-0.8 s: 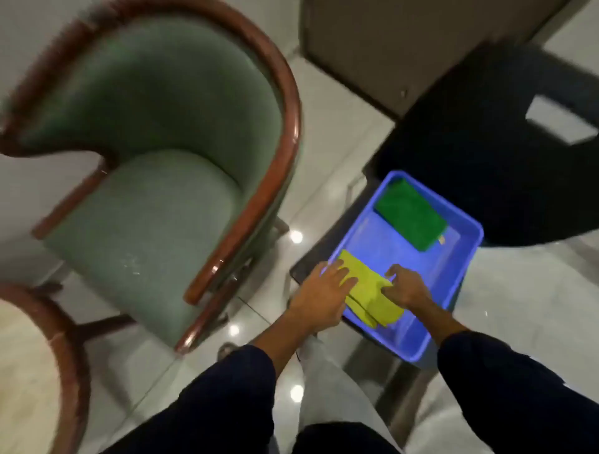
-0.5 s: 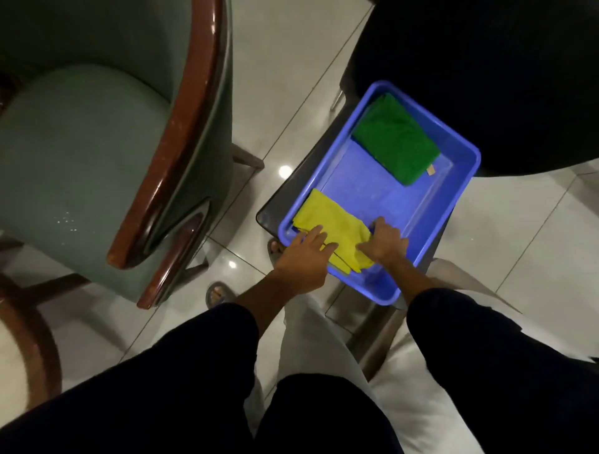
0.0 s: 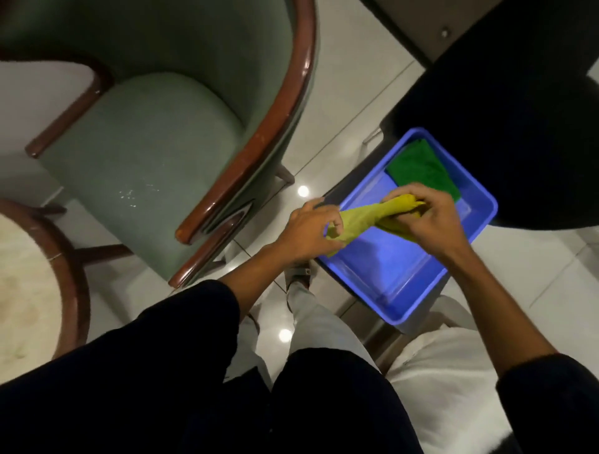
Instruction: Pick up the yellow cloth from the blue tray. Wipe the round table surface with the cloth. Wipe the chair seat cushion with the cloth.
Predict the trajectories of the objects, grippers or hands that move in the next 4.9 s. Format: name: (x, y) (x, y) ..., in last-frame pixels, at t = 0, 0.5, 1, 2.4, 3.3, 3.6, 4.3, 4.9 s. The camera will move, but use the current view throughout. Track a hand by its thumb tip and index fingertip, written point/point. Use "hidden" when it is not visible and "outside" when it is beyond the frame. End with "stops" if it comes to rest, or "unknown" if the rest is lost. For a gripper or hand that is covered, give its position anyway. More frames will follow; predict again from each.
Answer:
yellow cloth: (373, 216) (84, 246) (36, 293) (84, 193) (133, 177) (113, 180) (135, 240) (160, 211)
left hand: (341, 246)/(340, 234) (47, 285)/(36, 258) outside (36, 217)/(33, 205) (60, 218)/(50, 204) (54, 217)/(46, 203) (48, 216)/(38, 202) (118, 223)/(120, 239)
right hand: (388, 217)/(382, 203) (111, 230)/(78, 213) (29, 293)/(62, 260) (79, 199)/(90, 179) (115, 198)/(117, 178) (111, 208)/(108, 188) (142, 266)/(131, 258) (166, 229)/(194, 223)

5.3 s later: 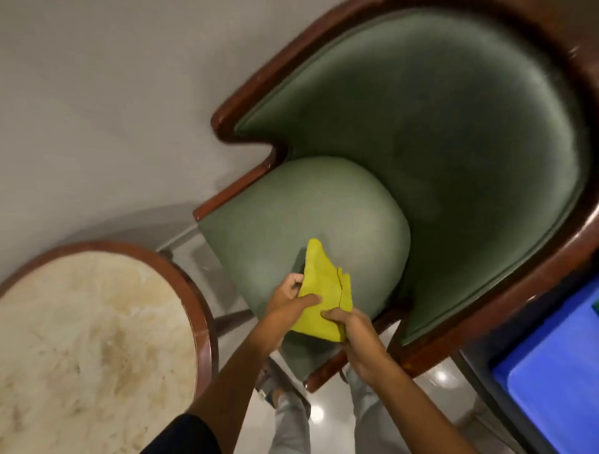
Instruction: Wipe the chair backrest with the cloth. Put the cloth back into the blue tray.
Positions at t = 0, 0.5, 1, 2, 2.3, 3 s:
yellow cloth: (324, 292) outside (581, 159) (424, 42) (526, 106) (390, 370)
left hand: (325, 301)/(313, 286) (544, 188)/(540, 160) (389, 107)/(383, 65) (329, 109)/(311, 44) (348, 102)/(324, 63) (405, 386)/(370, 365)
right hand: (322, 314)/(320, 299) outside (574, 150)/outside (421, 85)/(412, 40) (513, 146)/(509, 98) (407, 344)/(383, 338)

